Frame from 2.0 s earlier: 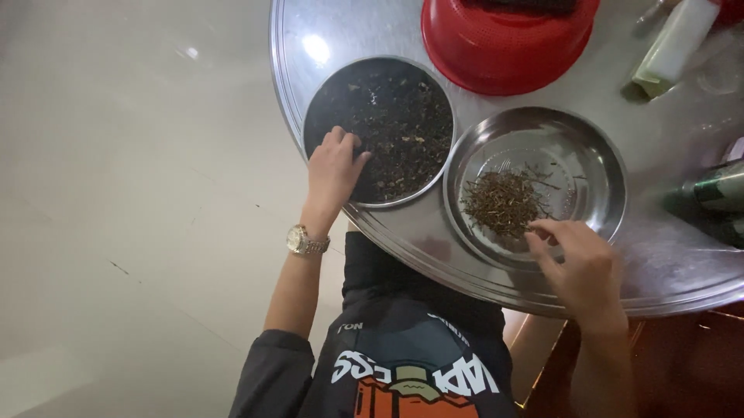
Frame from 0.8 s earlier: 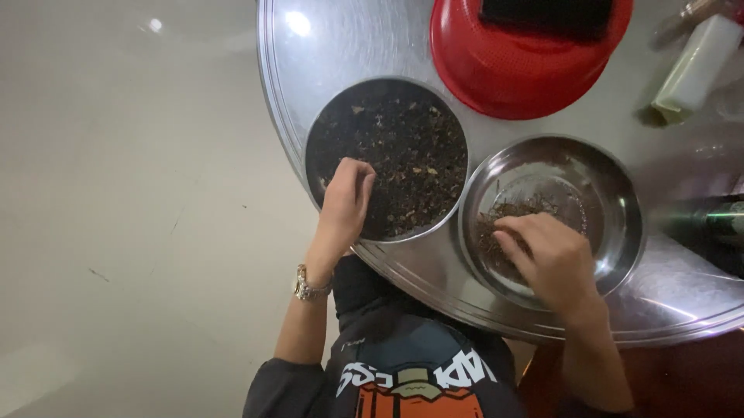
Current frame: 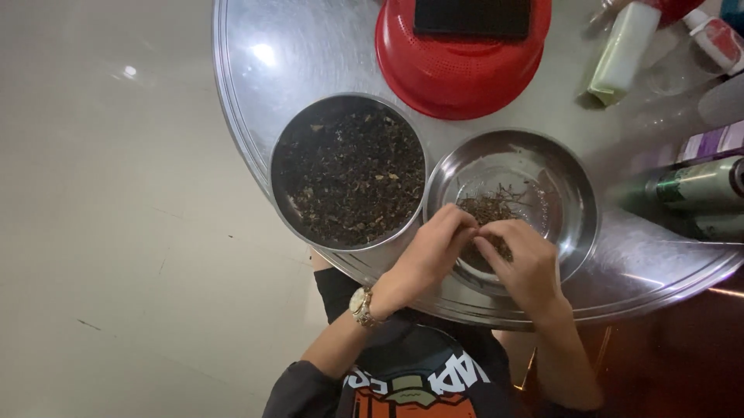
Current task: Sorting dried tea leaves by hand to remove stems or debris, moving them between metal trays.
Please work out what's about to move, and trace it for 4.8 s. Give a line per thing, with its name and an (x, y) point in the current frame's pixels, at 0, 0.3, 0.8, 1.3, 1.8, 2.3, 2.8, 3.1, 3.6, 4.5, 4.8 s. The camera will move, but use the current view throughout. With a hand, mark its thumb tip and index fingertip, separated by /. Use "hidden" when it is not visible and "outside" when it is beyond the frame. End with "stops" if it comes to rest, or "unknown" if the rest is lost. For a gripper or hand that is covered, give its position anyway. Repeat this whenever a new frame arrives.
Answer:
dried tea sprig: (477, 233) (499, 238) (507, 236) (519, 238) (503, 234) hidden hidden hidden hidden hidden hidden
dried tea sprig: hidden hidden hidden hidden hidden hidden hidden hidden hidden (356, 197) (448, 229)
left hand: (475, 232)/(476, 228) (494, 236)/(497, 235) (490, 244)/(501, 236) (476, 251)/(507, 241) (342, 182)/(347, 180) (309, 160)/(305, 168) (329, 212)/(328, 206) (310, 216)/(328, 210) (330, 211)/(341, 198) (352, 211)/(356, 207) (427, 239)/(437, 239)
right hand: (471, 237)/(477, 235) (493, 243)/(499, 240) (510, 240)/(512, 238) (514, 248)/(514, 240) (503, 244)/(506, 233) (495, 242)/(498, 232) (493, 246)/(496, 238) (491, 250)/(494, 240) (487, 252)/(490, 239) (453, 243)/(459, 236) (449, 239)/(450, 229)

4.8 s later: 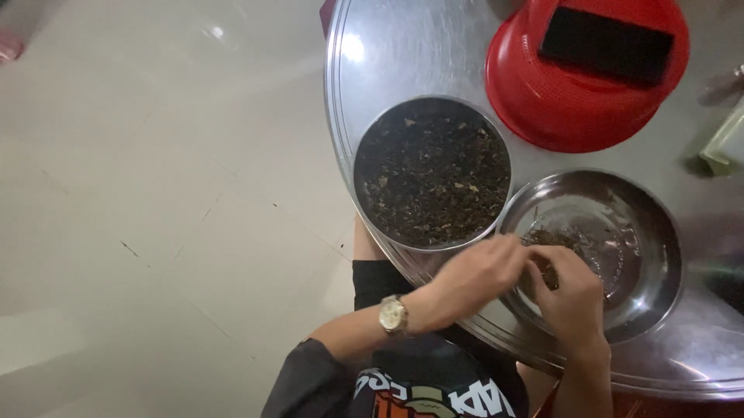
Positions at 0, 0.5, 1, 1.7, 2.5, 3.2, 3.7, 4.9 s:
dried tea sprig: (527, 253) (557, 271) hidden hidden hidden hidden hidden hidden
dried tea sprig: hidden hidden hidden (414, 167) (432, 206) (576, 261) hidden hidden
left hand: (503, 256)/(515, 260) (505, 253)/(535, 251) (389, 148)/(399, 144) (412, 171)/(409, 172) (424, 218)/(426, 217) (383, 166)/(383, 160) (378, 166)/(388, 163) (488, 251)/(490, 254)
right hand: (525, 263)/(526, 254) (561, 277)/(561, 274) (571, 277)/(573, 271) (554, 270)/(559, 260) (444, 210)/(447, 208) (576, 265)/(576, 261) (577, 284)/(583, 280) (510, 260)/(517, 250)

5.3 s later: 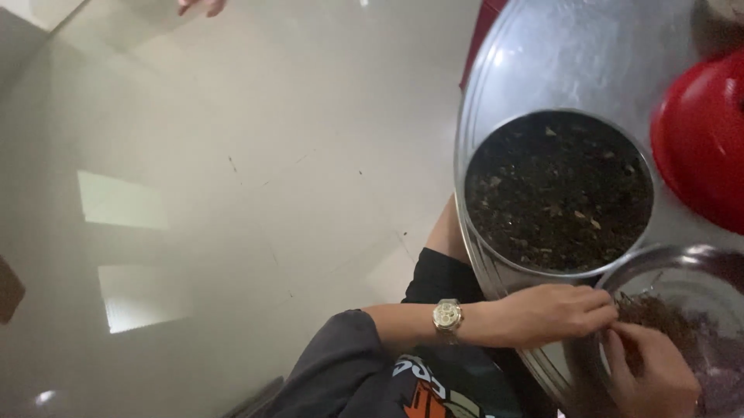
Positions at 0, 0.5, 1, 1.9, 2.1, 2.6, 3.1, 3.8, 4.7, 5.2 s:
dried tea sprig: (610, 324) (673, 355) hidden hidden hidden hidden hidden hidden hidden hidden
dried tea sprig: hidden hidden hidden hidden (509, 178) (604, 301) (659, 331) hidden hidden hidden
left hand: (588, 321)/(602, 320) (550, 271)/(546, 265) (476, 153)/(473, 155) (493, 165)/(492, 165) (507, 184)/(508, 187) (594, 298)/(602, 301) (559, 236)/(570, 235) (557, 158)/(557, 158) (552, 163)/(554, 155) (567, 212)/(566, 208)
right hand: (612, 330)/(613, 325) (672, 353)/(667, 357) (665, 381)/(671, 379) (656, 368)/(662, 373) (657, 354)/(667, 357) (605, 305)/(610, 301) (656, 332)/(661, 332) (656, 339)/(668, 336) (609, 334)/(661, 312) (595, 324)/(627, 293)

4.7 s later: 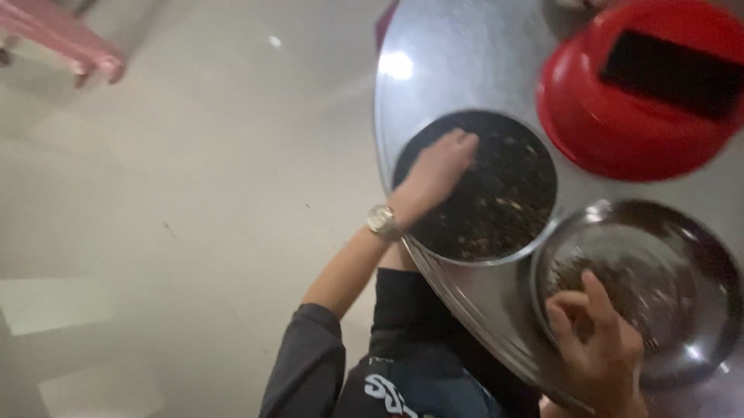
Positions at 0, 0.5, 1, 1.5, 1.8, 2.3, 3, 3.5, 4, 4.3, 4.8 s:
dried tea sprig: hidden (497, 198) (564, 277) (578, 288) (611, 293) hidden hidden hidden hidden hidden hidden
left hand: (468, 161)/(467, 154) (491, 203)/(489, 200) (543, 274)/(559, 272) (556, 285)/(567, 286) (486, 234)/(495, 223) (453, 212)/(468, 172) (480, 215)/(503, 169) (444, 182)/(485, 175) (454, 237)/(471, 191) (442, 211)/(475, 194) (629, 252)/(657, 234)
right hand: (556, 306)/(589, 274) (543, 300)/(559, 264) (564, 287)/(564, 275) (568, 292)/(574, 288) (617, 299)/(618, 295) (609, 316)/(618, 307) (613, 307)/(622, 298) (612, 308)/(619, 298) (612, 311)/(618, 295) (577, 281)/(585, 265) (694, 285)/(726, 260)

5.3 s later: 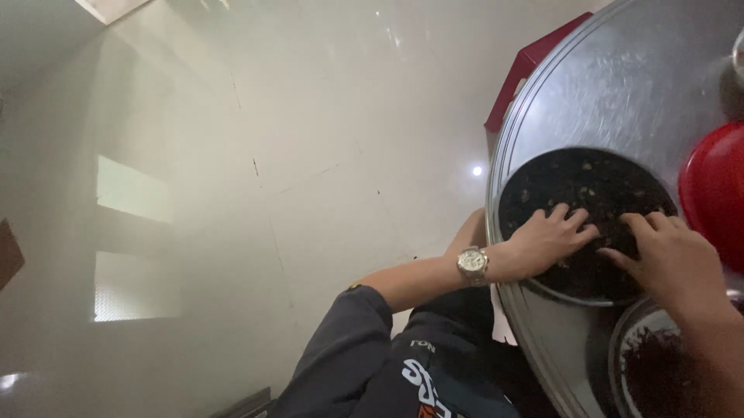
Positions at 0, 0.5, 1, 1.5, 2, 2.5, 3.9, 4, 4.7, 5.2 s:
dried tea sprig: hidden hidden hidden hidden hidden (389, 183) (447, 200) (487, 217) (543, 251) hidden
left hand: (569, 242)/(592, 227) (465, 206)/(464, 208) (387, 204)/(388, 191) (354, 236)/(378, 220) (390, 244)/(390, 226) (396, 249)/(395, 233) (387, 220)/(381, 202) (386, 220)/(379, 205) (393, 211)/(393, 216) (393, 219)/(398, 213)
right hand: (604, 257)/(625, 226) (491, 223)/(493, 195) (426, 168)/(425, 143) (424, 166)/(418, 136) (410, 186)/(417, 172) (397, 189)/(399, 181) (451, 207)/(451, 202) (484, 221)/(484, 212) (543, 258)/(547, 251) (504, 250)/(507, 247)

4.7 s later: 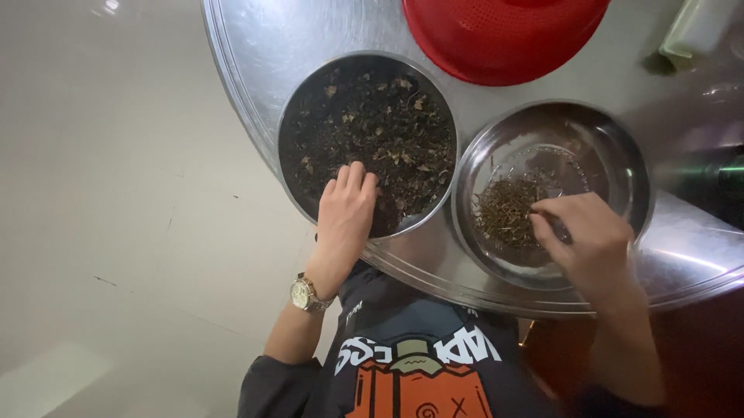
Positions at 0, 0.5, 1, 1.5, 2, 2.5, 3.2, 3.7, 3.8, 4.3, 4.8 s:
dried tea sprig: hidden (369, 183) (384, 198) (419, 227) (476, 215) hidden hidden hidden hidden hidden hidden
dried tea sprig: hidden hidden hidden hidden hidden hidden hidden (431, 140) (418, 147) (428, 193) (518, 209)
left hand: (366, 187)/(366, 193) (367, 196)/(370, 188) (383, 207)/(387, 196) (413, 235)/(420, 225) (394, 211)/(399, 201) (443, 155)/(436, 145) (418, 154)/(429, 138) (417, 152)/(424, 155) (413, 154)/(417, 153) (422, 199)/(425, 185) (428, 201)/(437, 181)
right hand: (534, 218)/(537, 209) (488, 215)/(491, 211) (458, 219)/(462, 212) (421, 229)/(417, 227) (476, 218)/(477, 217) (535, 213)/(542, 208) (539, 218)/(543, 209) (519, 214)/(524, 200) (507, 209)/(513, 198) (441, 213)/(446, 200) (521, 218)/(524, 209)

